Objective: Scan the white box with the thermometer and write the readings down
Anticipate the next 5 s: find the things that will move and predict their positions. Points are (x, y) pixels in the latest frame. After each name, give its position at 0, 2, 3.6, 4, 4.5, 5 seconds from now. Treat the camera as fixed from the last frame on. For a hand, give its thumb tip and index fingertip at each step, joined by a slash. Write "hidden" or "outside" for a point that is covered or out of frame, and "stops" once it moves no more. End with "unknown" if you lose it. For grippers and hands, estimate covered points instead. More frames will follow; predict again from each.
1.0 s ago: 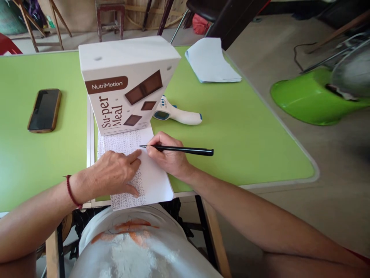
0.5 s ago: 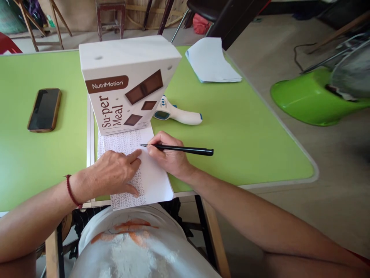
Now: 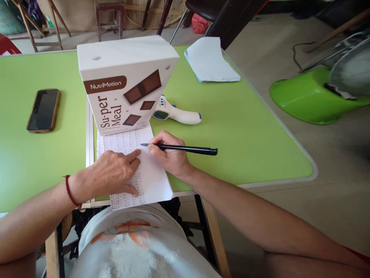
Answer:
white NutriMotion Super Meal box: (125, 86) (125, 88) (133, 121) (136, 122) (133, 128) (134, 131)
white and blue infrared thermometer: (174, 114) (174, 114) (212, 75) (169, 152) (161, 155) (161, 159)
black pen: (180, 148) (152, 156) (162, 156) stops
left hand: (135, 193)/(132, 163) (118, 121)/(101, 91) (123, 151)/(127, 133) (124, 144)/(115, 118) (127, 150)/(122, 131) (121, 156)/(119, 123)
right hand: (151, 145)/(153, 149) (158, 143)/(148, 137) (194, 99)/(197, 86) (151, 176)/(152, 177) (144, 173)/(146, 173) (139, 177)/(141, 171)

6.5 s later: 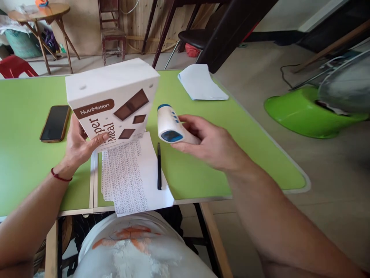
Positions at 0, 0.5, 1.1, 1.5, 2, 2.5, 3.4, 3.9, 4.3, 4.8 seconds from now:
white NutriMotion Super Meal box: (113, 107) (123, 110) stops
white and blue infrared thermometer: (175, 129) (159, 132) (166, 133) stops
black pen: (159, 165) (159, 165) (156, 173) (230, 155) (176, 161) (173, 160) (173, 160) (174, 160) (174, 159) (177, 158)
left hand: (111, 135)/(94, 109) (116, 134)/(106, 113) (126, 159)/(125, 154) (139, 176)/(137, 166) stops
right hand: (166, 144)/(169, 123) (157, 139)/(156, 127) (162, 154)/(160, 159) (168, 154)/(170, 156) (148, 158)/(153, 161) (146, 157)/(151, 161) (147, 157)/(153, 161) (149, 157)/(155, 161) (149, 157)/(155, 162) (151, 155)/(155, 160)

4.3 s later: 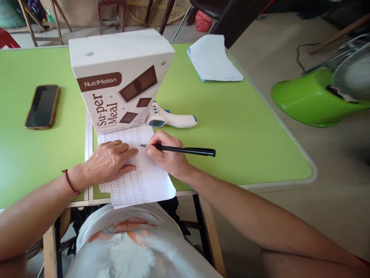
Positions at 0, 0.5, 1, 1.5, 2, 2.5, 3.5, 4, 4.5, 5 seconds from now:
white NutriMotion Super Meal box: (120, 82) (120, 82) (120, 82) (120, 82) (120, 82) (120, 82) (119, 104) (128, 124) stops
white and blue infrared thermometer: (169, 119) (169, 119) (169, 119) (169, 119) (169, 119) (169, 119) (169, 119) (172, 119) (315, 66) (158, 150)
black pen: (179, 149) (183, 147) (182, 148) (182, 148) (168, 159) (157, 154) (146, 169) stops
left hand: (136, 166)/(134, 153) (137, 166)/(135, 152) (136, 166)/(135, 152) (137, 166)/(135, 152) (135, 165)/(134, 154) (109, 123)/(78, 89) (109, 133)/(106, 118) (115, 151)/(113, 119) (120, 150)/(117, 124) (120, 151)/(116, 123)
right hand: (149, 145)/(155, 151) (151, 144)/(156, 149) (151, 145)/(156, 150) (152, 145)/(157, 150) (157, 141)/(153, 143) (170, 138)/(159, 141) (152, 145)/(148, 150) (162, 125)/(161, 115) (213, 110)/(209, 95) (140, 167)/(139, 167)

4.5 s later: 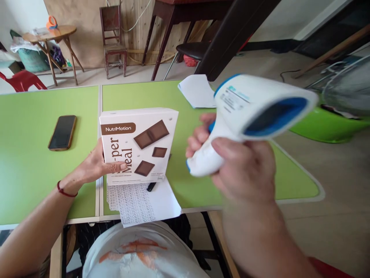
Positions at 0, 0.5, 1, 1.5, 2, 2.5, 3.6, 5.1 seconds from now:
white NutriMotion Super Meal box: (137, 147) (137, 148) (138, 147) (138, 147) (138, 147) (138, 147) (127, 118) (128, 117)
white and blue infrared thermometer: (246, 117) (160, 166) (160, 167) (159, 167) (159, 167) (160, 167) (163, 141) (168, 142)
black pen: (153, 185) (153, 185) (153, 185) (153, 185) (153, 185) (153, 185) (153, 185) (179, 170)
left hand: (131, 167)/(127, 146) (131, 168)/(126, 145) (132, 168)/(127, 152) (131, 168)/(128, 148) (130, 169)/(127, 152) (130, 165)/(124, 143) (118, 142)/(111, 125) (146, 192)/(143, 172)
right hand: (198, 138)/(195, 127) (148, 181)/(147, 182) (143, 182)/(144, 182) (142, 182)/(145, 179) (140, 182)/(143, 178) (144, 183)/(144, 174) (169, 150)/(163, 150) (152, 168)/(156, 172)

